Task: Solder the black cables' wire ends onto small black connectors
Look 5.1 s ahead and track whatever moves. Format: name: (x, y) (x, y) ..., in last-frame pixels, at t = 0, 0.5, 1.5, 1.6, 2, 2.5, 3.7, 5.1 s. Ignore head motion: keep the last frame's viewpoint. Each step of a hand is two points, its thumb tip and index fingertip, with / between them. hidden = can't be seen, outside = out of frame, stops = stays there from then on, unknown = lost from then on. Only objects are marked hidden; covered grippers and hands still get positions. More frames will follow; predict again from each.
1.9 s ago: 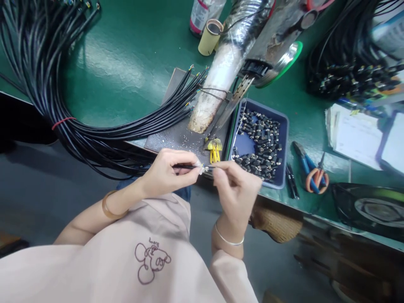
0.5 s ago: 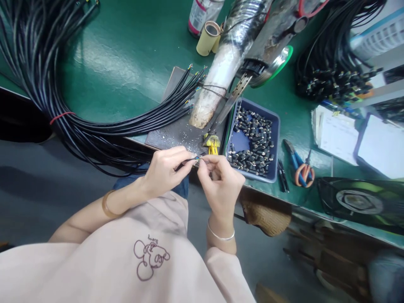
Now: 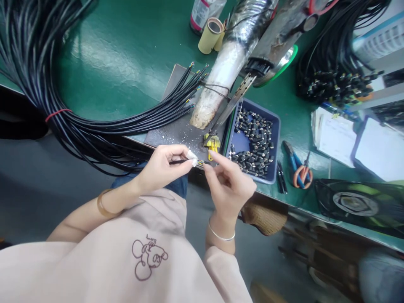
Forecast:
black cable: (179, 162) (177, 161) (182, 153) (182, 152) (182, 151) (182, 150) (183, 145) (180, 154)
small black connector: (203, 164) (200, 158) (205, 150) (205, 149) (205, 150) (204, 151) (206, 146) (205, 155)
thin solder wire: (232, 133) (231, 133) (234, 129) (234, 129) (232, 127) (233, 128) (234, 125) (232, 128)
left hand: (196, 164)/(191, 166) (196, 161)/(191, 164) (200, 153)/(196, 154) (202, 152)/(197, 155) (203, 155)/(195, 158) (199, 156)/(192, 160) (201, 150)/(196, 152) (194, 157)/(190, 162)
right hand: (206, 163)/(204, 159) (198, 162)/(196, 166) (204, 156)/(203, 159) (204, 155)/(204, 160) (206, 155)/(206, 159) (206, 154)/(205, 159) (204, 152)/(205, 157) (205, 157)/(208, 162)

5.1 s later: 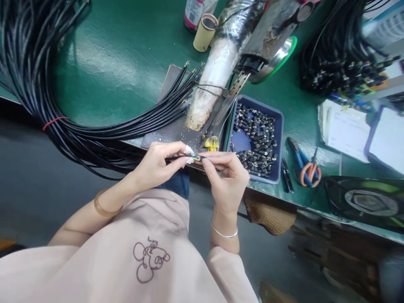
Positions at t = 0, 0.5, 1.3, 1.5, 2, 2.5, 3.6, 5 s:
black cable: (177, 157) (175, 159) (179, 152) (179, 150) (179, 149) (179, 150) (188, 162) (181, 151)
small black connector: (202, 157) (201, 158) (203, 150) (203, 147) (203, 147) (203, 148) (198, 158) (202, 149)
thin solder wire: (229, 129) (225, 130) (230, 126) (231, 123) (231, 121) (232, 121) (228, 128) (227, 126)
left hand: (191, 160)/(187, 165) (195, 163)/(190, 164) (195, 153)/(192, 157) (195, 150)/(194, 154) (194, 149)/(196, 154) (194, 150)/(193, 155) (192, 160)/(190, 170) (191, 151)/(194, 156)
right hand: (202, 159)/(205, 164) (200, 162)/(200, 166) (202, 157)/(202, 160) (202, 154)/(202, 158) (200, 157)/(202, 163) (201, 156)/(202, 163) (198, 161)/(198, 169) (201, 156)/(203, 163)

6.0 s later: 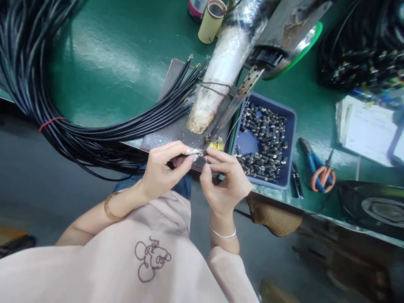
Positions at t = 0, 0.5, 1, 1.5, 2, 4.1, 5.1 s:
black cable: (183, 156) (183, 157) (187, 165) (175, 171) (181, 173) (167, 174) (183, 164)
small black connector: (205, 153) (203, 154) (202, 158) (198, 179) (198, 171) (191, 179) (203, 163)
left hand: (193, 156)/(194, 161) (194, 155)/(195, 162) (194, 160)/(195, 168) (191, 175)/(191, 179) (191, 173)/(184, 181) (185, 182)/(186, 181) (192, 165)/(196, 168)
right hand: (204, 163)/(205, 170) (204, 161)/(206, 168) (205, 167)/(205, 175) (314, 169)/(309, 171) unknown

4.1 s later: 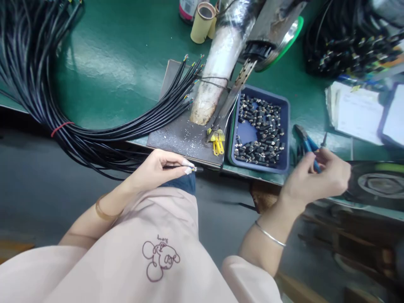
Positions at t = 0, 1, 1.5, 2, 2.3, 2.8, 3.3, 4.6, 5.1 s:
black cable: (175, 167) (189, 155) (187, 154) (194, 165) (191, 165) (188, 158) (188, 148) (176, 170) hidden
small black connector: (198, 169) (208, 152) (211, 153) (214, 162) (214, 159) (210, 151) (211, 141) hidden hidden
thin solder wire: hidden (240, 119) (231, 123) hidden hidden hidden (230, 120) (260, 113) (273, 95)
left hand: (193, 172)/(194, 172) (198, 155)/(202, 158) (201, 153)/(201, 159) (207, 167)/(204, 175) (203, 165)/(197, 178) (204, 159)/(201, 166) (204, 146)/(196, 158) (186, 170)/(184, 174) (173, 123)/(177, 125)

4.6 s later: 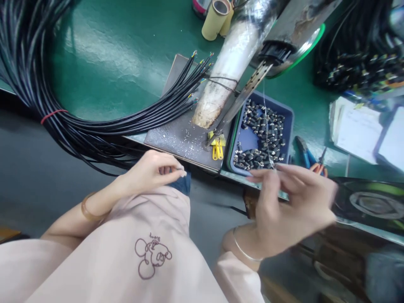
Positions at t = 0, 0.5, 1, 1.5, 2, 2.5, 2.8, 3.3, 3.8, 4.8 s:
black cable: hidden (175, 113) (182, 182) (181, 156) (186, 156) (183, 154) (183, 155) (184, 160) stops
small black connector: hidden hidden (251, 138) (241, 155) (216, 152) (209, 159) (223, 158) (209, 154) (218, 155) (211, 155)
thin solder wire: (266, 122) (279, 104) (272, 102) (249, 121) (239, 120) (238, 123) (240, 123) (232, 127) (233, 129) (229, 133)
left hand: (183, 173)/(180, 176) (174, 122)/(177, 124) (182, 185)/(184, 188) (203, 169)/(188, 173) (204, 158)/(196, 158) (200, 154)/(196, 157) (198, 154)/(194, 163) (199, 162)/(197, 166) (195, 158)/(193, 165) (196, 160)/(197, 166)
right hand: (267, 175)/(269, 173) (255, 135)/(262, 139) (249, 132)/(258, 142) (243, 156)/(249, 166) (212, 160)/(215, 159) (205, 165)/(207, 165) (218, 163)/(219, 163) (206, 160)/(203, 161) (213, 163)/(212, 161) (206, 164)/(205, 162)

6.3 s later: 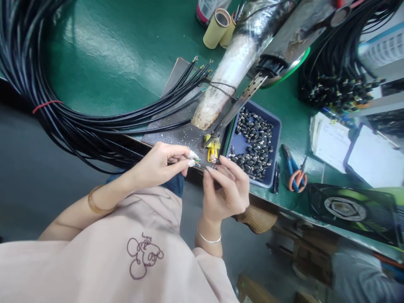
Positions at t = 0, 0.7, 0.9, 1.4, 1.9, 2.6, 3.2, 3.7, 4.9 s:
black cable: (178, 161) (180, 160) (181, 159) (184, 153) (185, 150) (186, 149) (182, 156) (180, 155) (184, 151)
small black connector: (215, 161) (223, 161) (206, 160) (206, 152) (207, 149) (209, 148) (207, 154) (202, 154) (205, 149)
thin solder wire: (213, 143) (217, 140) (218, 139) (221, 137) (226, 132) (232, 133) (228, 132) (228, 131) (230, 128)
left hand: (192, 163)/(190, 171) (194, 162)/(191, 165) (195, 160)/(193, 163) (194, 154)/(191, 161) (197, 151)/(194, 159) (198, 150)/(198, 157) (196, 159)/(191, 165) (192, 156)/(186, 165) (196, 149)/(191, 161)
right hand: (205, 168)/(205, 167) (221, 172)/(222, 169) (212, 174)/(212, 170) (204, 159)/(204, 162) (204, 156)/(204, 160) (204, 156)/(204, 162) (206, 158)/(207, 160) (202, 158)/(202, 164) (203, 153)/(202, 160)

